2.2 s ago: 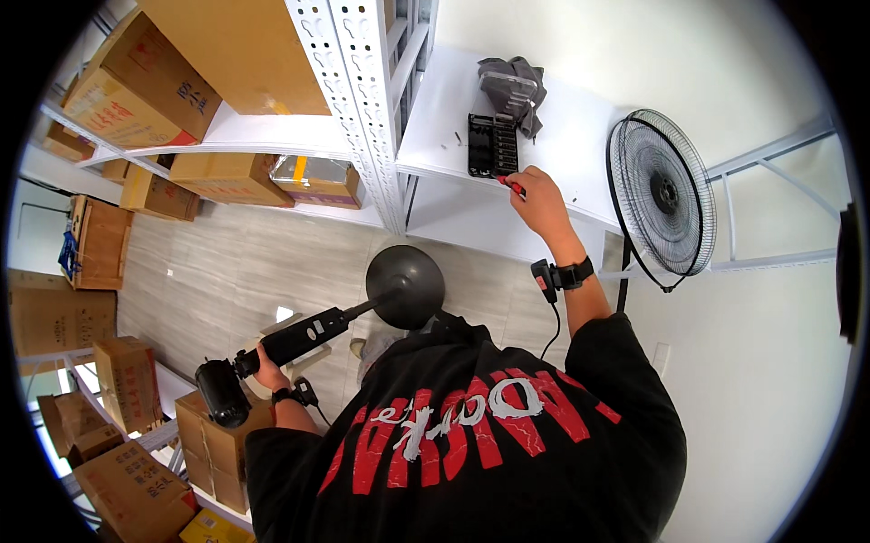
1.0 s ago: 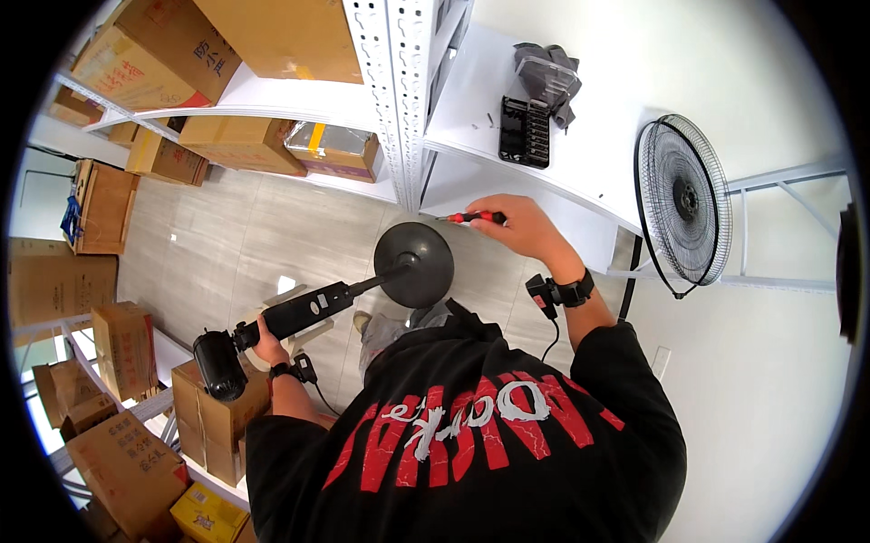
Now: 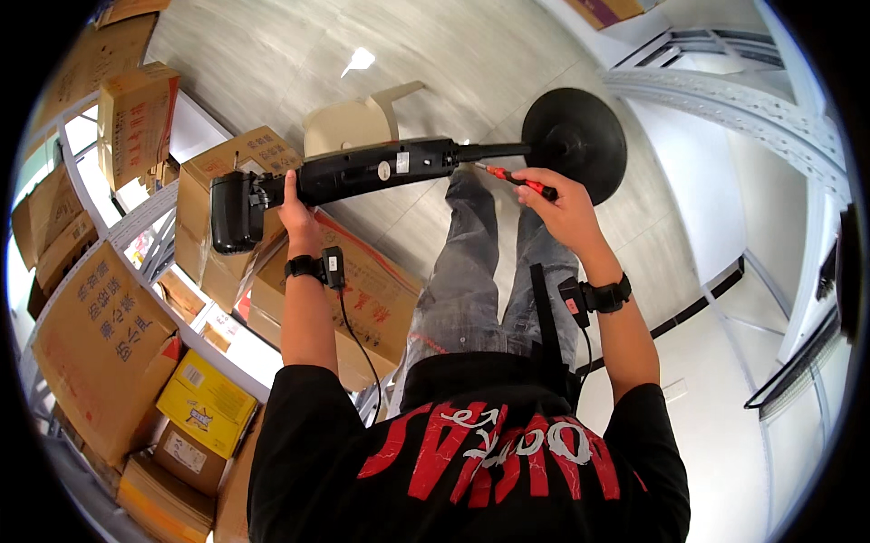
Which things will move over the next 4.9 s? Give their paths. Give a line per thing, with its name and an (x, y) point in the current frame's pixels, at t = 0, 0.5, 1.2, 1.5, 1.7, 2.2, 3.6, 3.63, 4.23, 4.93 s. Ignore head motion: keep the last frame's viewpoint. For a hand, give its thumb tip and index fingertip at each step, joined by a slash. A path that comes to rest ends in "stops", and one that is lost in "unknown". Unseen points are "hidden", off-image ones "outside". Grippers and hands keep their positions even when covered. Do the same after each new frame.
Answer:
black pedestal fan stand with motor: (394, 166) (387, 161) (374, 173) (370, 171) (370, 170) (378, 167) stops
red and black screwdriver: (517, 179) (511, 171) (487, 175) (480, 175) (478, 174) (464, 173) (471, 169) (468, 168) (466, 172) (464, 165)
right hand: (527, 191)/(523, 176) (516, 179)/(513, 172) (488, 180)/(486, 173) (480, 178)/(478, 174) (478, 178)/(478, 174) (461, 179)/(469, 179) (465, 169)/(483, 189) (464, 167)/(483, 189) (463, 175)/(476, 183) (461, 166)/(472, 163)

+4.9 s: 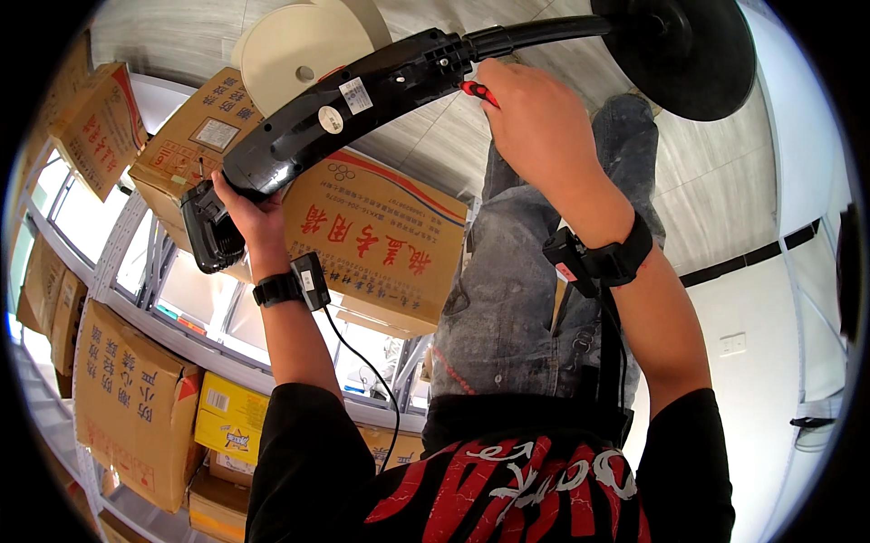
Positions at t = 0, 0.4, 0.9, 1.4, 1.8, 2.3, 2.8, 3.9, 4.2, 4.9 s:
red and black screwdriver: (478, 91) (471, 91) (471, 91) (465, 90) (464, 90) (466, 87) (484, 90) (488, 94) (489, 98) (496, 101)
right hand: (473, 94)/(494, 84) (470, 97)/(488, 90) (474, 93)/(489, 84) (476, 102)/(485, 93) (475, 99)/(477, 87) (476, 92)/(486, 86) (489, 107)/(497, 103) (493, 107)/(501, 97) (497, 106)/(503, 97) (503, 110)/(506, 97)

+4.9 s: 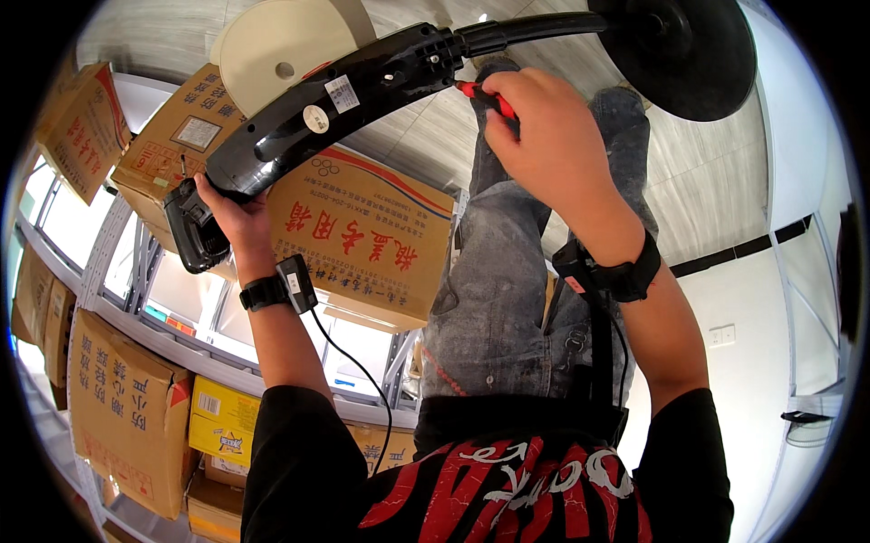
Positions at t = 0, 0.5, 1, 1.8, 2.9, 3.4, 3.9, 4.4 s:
black pedestal fan stand with motor: (345, 95) (346, 95) (347, 95) (348, 94) (347, 95) (344, 92) (368, 79) (361, 105)
red and black screwdriver: (488, 99) (464, 94) (475, 97) (472, 84) (517, 101) (571, 102) (811, 227) hidden
left hand: (197, 178)/(217, 156) (197, 178)/(217, 158) (199, 178)/(218, 157) (199, 180)/(219, 160) (202, 179)/(220, 161) (199, 180)/(219, 160) (177, 196)/(200, 164) (141, 222)/(164, 180)
right hand: (495, 109)/(499, 95) (482, 118)/(483, 105) (477, 107)/(507, 114) (486, 98)/(500, 90) (533, 118)/(531, 97) (597, 125)/(596, 97) (804, 280)/(822, 254) unknown

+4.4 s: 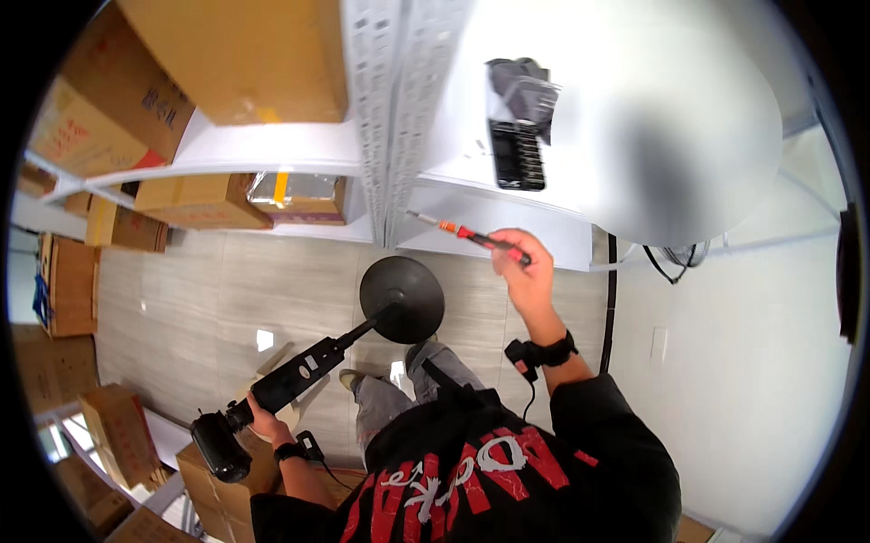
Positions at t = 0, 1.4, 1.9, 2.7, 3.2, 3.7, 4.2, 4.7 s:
black pedestal fan stand with motor: (309, 367) (318, 384) (319, 383) (321, 383) (323, 377) (328, 374) (326, 374) (320, 383)
red and black screwdriver: (474, 236) (543, 230) (540, 221) (538, 221) (532, 216) (541, 216) (473, 268) (382, 322)
left hand: (247, 393)/(250, 394) (259, 411)/(258, 415) unknown
right hand: (492, 255)/(492, 240) (547, 243)/(550, 230) (548, 239)/(547, 223) (550, 237)/(544, 221) (550, 233)/(539, 219) (552, 229)/(545, 216) (485, 273)/(478, 262) (390, 323)/(385, 316)

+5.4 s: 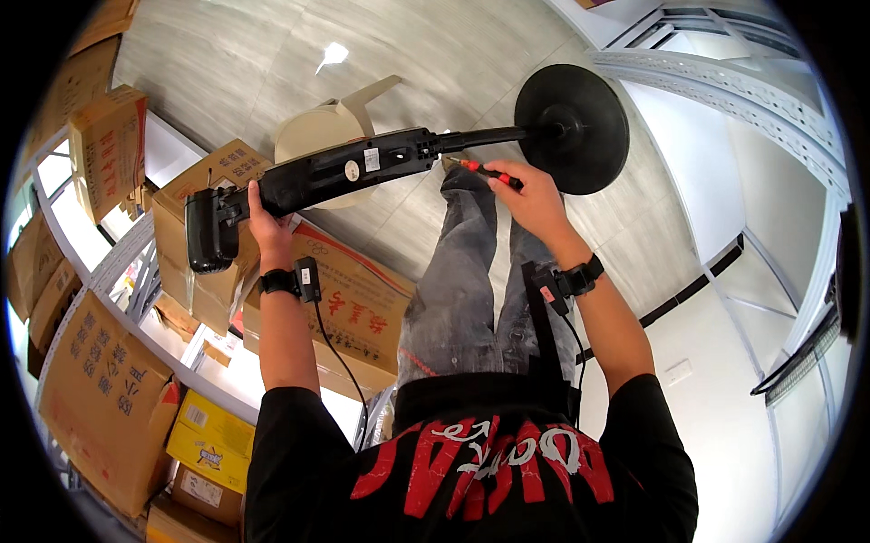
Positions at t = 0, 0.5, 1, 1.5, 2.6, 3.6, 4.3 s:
red and black screwdriver: (485, 171) (445, 164) (442, 163) (444, 162) (432, 158) (430, 159) (441, 164)
right hand: (492, 183)/(490, 167) (449, 173)/(449, 161) (443, 169)/(446, 160) (443, 168)/(447, 159) (438, 164)/(447, 161) (432, 167)/(445, 164) (443, 167)/(448, 157)

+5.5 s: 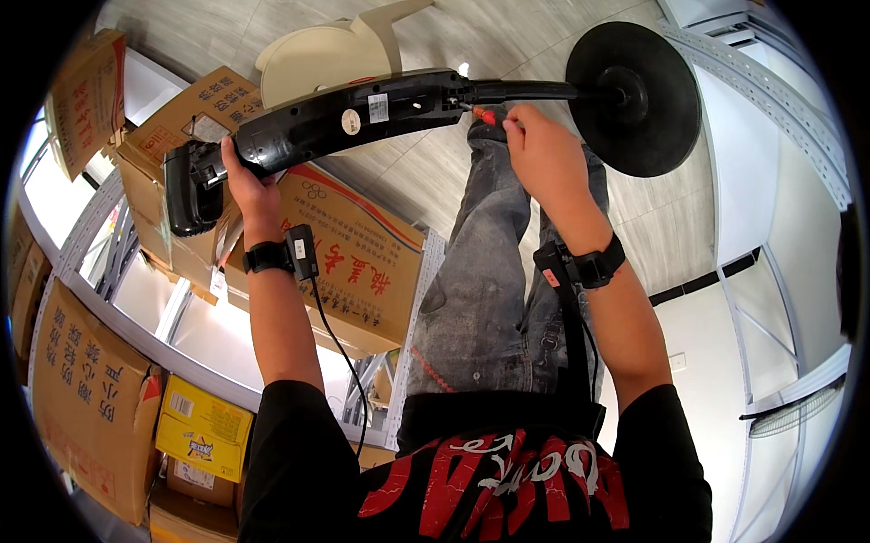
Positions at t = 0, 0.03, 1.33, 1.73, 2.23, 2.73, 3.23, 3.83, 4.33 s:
right hand: (508, 129)/(512, 120) (507, 127)/(511, 118) (505, 127)/(513, 114) (503, 127)/(506, 115) (510, 127)/(519, 116) (515, 139)/(523, 127) (512, 146)/(522, 133) stops

